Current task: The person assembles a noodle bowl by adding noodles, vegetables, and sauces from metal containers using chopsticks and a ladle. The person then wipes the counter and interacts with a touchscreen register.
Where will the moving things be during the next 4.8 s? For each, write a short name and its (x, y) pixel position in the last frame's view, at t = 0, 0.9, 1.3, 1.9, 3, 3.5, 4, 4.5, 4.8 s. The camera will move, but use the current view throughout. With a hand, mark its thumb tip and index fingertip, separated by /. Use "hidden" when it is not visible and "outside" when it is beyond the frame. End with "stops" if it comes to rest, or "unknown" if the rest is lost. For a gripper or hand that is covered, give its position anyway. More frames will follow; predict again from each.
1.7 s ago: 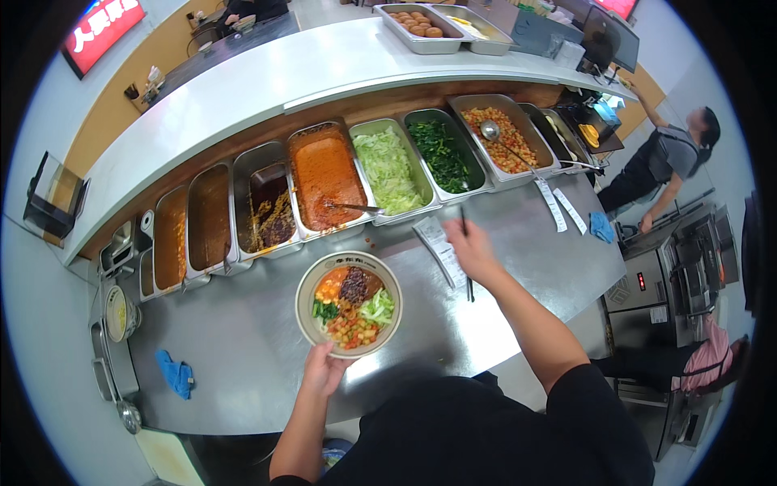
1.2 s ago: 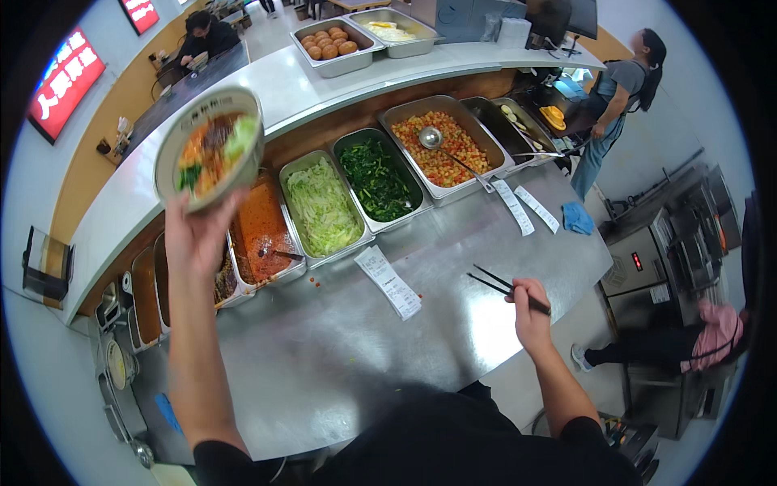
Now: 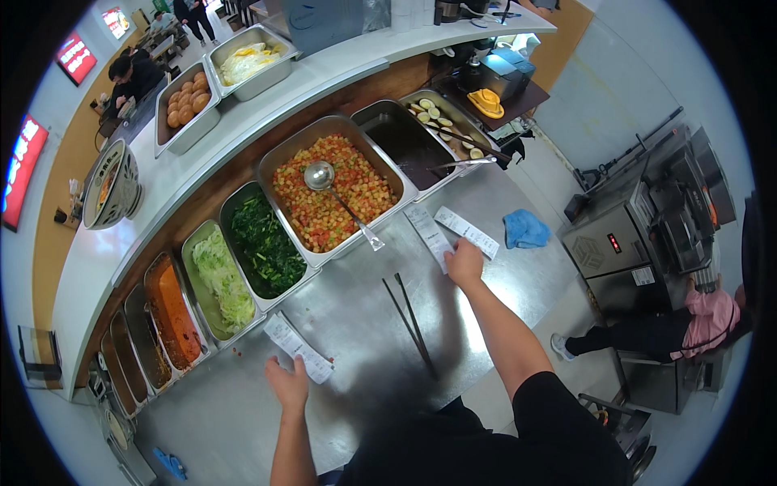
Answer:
stack of paper order tickets: (297, 347) (280, 373) (288, 381) (316, 432) hidden outside hidden hidden hidden
white paper order ticket: (430, 236) (341, 321) stops
white paper order ticket: (466, 232) (450, 248) (369, 298) (361, 306) stops
left hand: (296, 358)/(273, 354) (292, 386)/(270, 383) (297, 389)/(291, 387) (349, 447)/(341, 437) outside (364, 467)/(364, 461) (490, 380)/(498, 379) (570, 262)/(574, 262) (567, 231)/(568, 231)
right hand: (450, 253)/(457, 250) (468, 246)/(470, 238) (386, 293)/(388, 292) (310, 423)/(306, 422) (353, 485)/(355, 480) (455, 407)/(458, 401) (551, 350)/(548, 351) (606, 283)/(604, 286) (601, 254)/(601, 257)

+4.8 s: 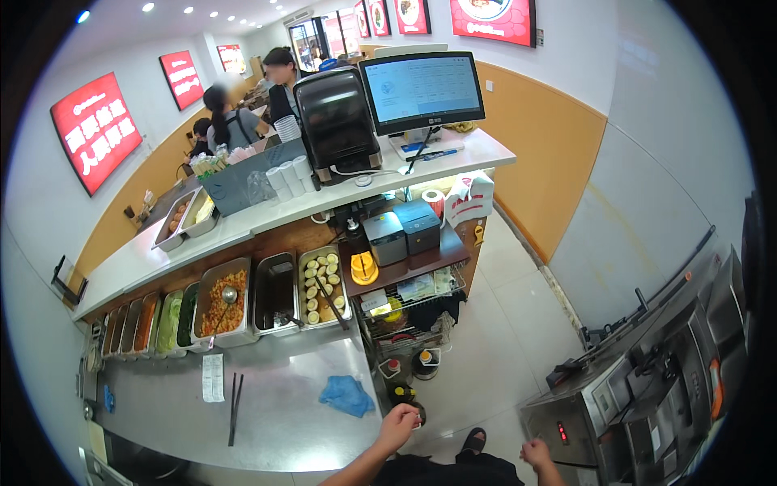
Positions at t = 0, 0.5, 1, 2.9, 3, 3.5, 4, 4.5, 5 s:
yellow cleaning cloth: hidden hidden hidden (437, 268) (438, 267) (426, 318) (432, 308) stops
left hand: (413, 414)/(417, 414) (433, 421)/(435, 422) (424, 357)/(426, 356) (427, 274)/(430, 277) (431, 276)/(431, 278) (416, 320)/(415, 319) (415, 306)/(419, 305) stops
right hand: (523, 444)/(523, 447) (500, 350)/(506, 356) (515, 260)/(517, 256) (445, 252)/(433, 250) (445, 250)/(435, 250) (464, 136)/(461, 133) (464, 80)/(461, 73) (463, 76)/(459, 68) (436, 89)/(429, 78)

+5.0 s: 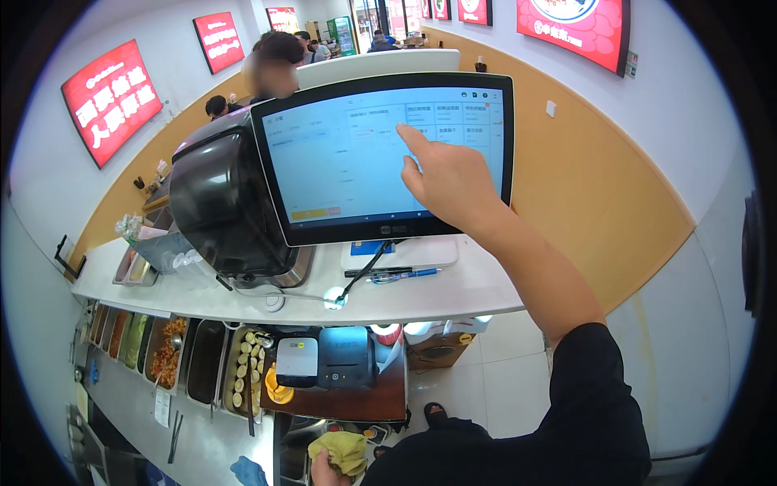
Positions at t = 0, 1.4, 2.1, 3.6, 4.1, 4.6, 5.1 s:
yellow cleaning cloth: (340, 452) (336, 457) (322, 451) (329, 441) (333, 436) (481, 311) (481, 276)
left hand: (321, 451)/(331, 443) (313, 452)/(329, 446) (310, 456)/(306, 442) (312, 445)/(309, 447) (303, 424)/(317, 420) (364, 401)/(384, 394) (356, 436)/(365, 428)
right hand: (417, 165)/(409, 135) (413, 219)/(415, 185) (331, 411)/(321, 417) (338, 425)/(328, 422) (360, 406)/(345, 412) (494, 289)/(486, 279) (474, 270)/(487, 244)

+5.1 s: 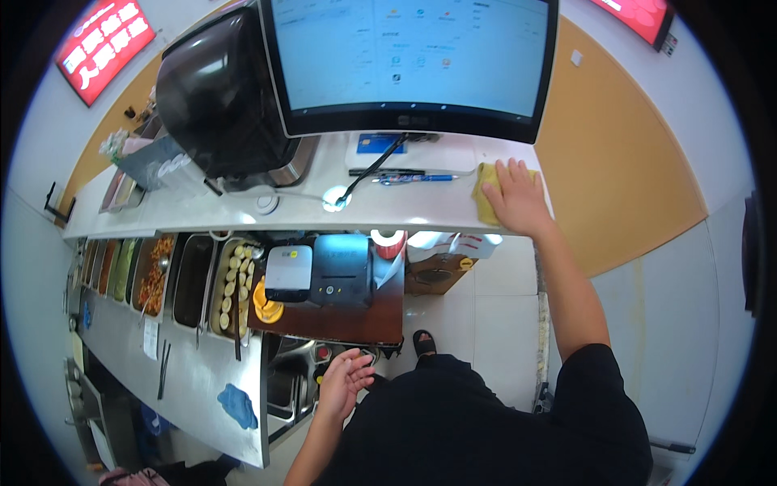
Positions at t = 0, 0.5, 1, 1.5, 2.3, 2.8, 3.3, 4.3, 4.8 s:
blue cleaning cloth: (237, 405) (237, 405) (237, 405) (241, 405) (233, 376) (235, 353) (239, 360) stops
left hand: (349, 360)/(358, 351) (324, 395)/(331, 388) (295, 436)/(298, 431) (248, 398)/(242, 405) (263, 387)/(248, 376) (264, 356)/(250, 343) (275, 385)/(269, 379) (313, 404)/(317, 403) (315, 426)/(321, 426)
right hand: (490, 185)/(504, 161) (481, 227)/(488, 203) (355, 408)/(348, 395) (412, 387)/(407, 372) (387, 396)/(390, 381) (375, 399)/(381, 384) (381, 375)/(386, 362) (453, 125)/(473, 91) (348, 318)/(367, 321)

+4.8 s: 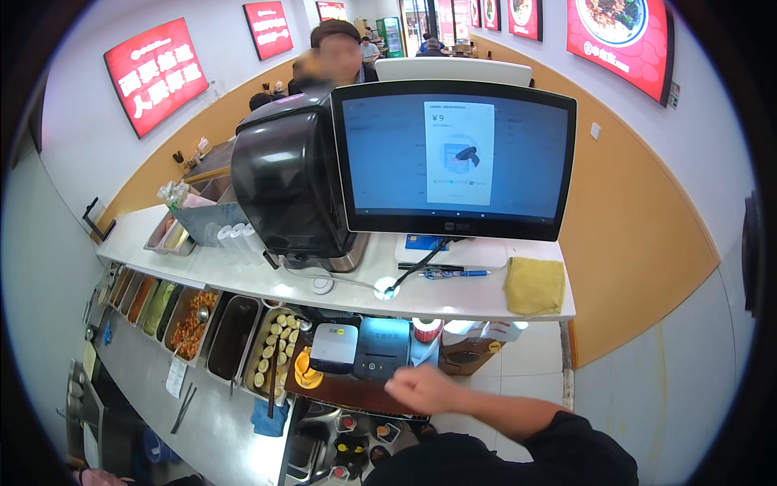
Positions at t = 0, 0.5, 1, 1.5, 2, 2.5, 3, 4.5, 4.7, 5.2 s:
left hand: outside (339, 435)/(355, 433) (323, 438)/(340, 433) outside outside outside outside outside outside (311, 464)/(309, 465)
right hand: (392, 389)/(408, 393) (334, 458)/(343, 457) (324, 453)/(333, 459) outside (337, 476)/(342, 467) (366, 457)/(372, 449) (415, 438)/(425, 438) (435, 432)/(442, 430) (429, 430)/(435, 428) (377, 403)/(380, 401)

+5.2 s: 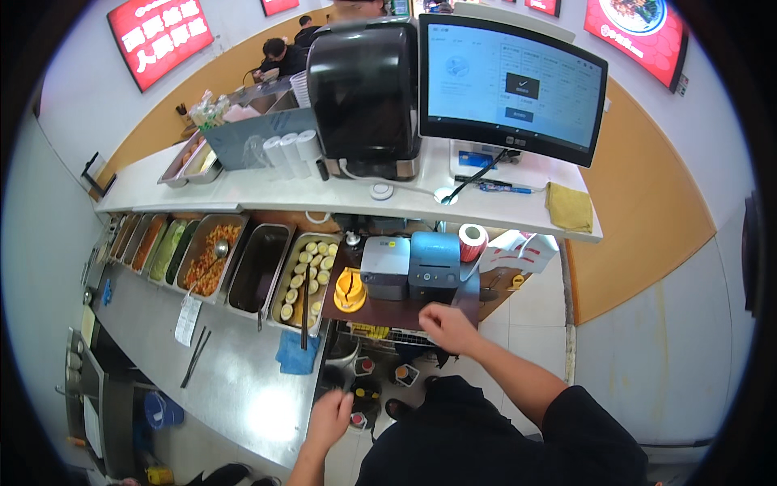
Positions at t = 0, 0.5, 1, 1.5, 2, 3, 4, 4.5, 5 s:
long white printed receipt: hidden (377, 263) (387, 258) (383, 254) (375, 260) (376, 243) (355, 399) outside outside
left hand: (351, 401)/(347, 403) (394, 318)/(387, 287) (404, 320)/(394, 282) (401, 321)/(390, 285) (401, 322)/(391, 285) (401, 322)/(389, 285) (383, 421)/(393, 412) outside outside
right hand: (425, 321)/(426, 320) (395, 267)/(393, 253) (387, 257)/(391, 253) (378, 245)/(382, 245) (372, 255)/(368, 254) (373, 226)/(365, 221) (319, 367)/(299, 370) (237, 483)/outside (202, 466)/(206, 473)

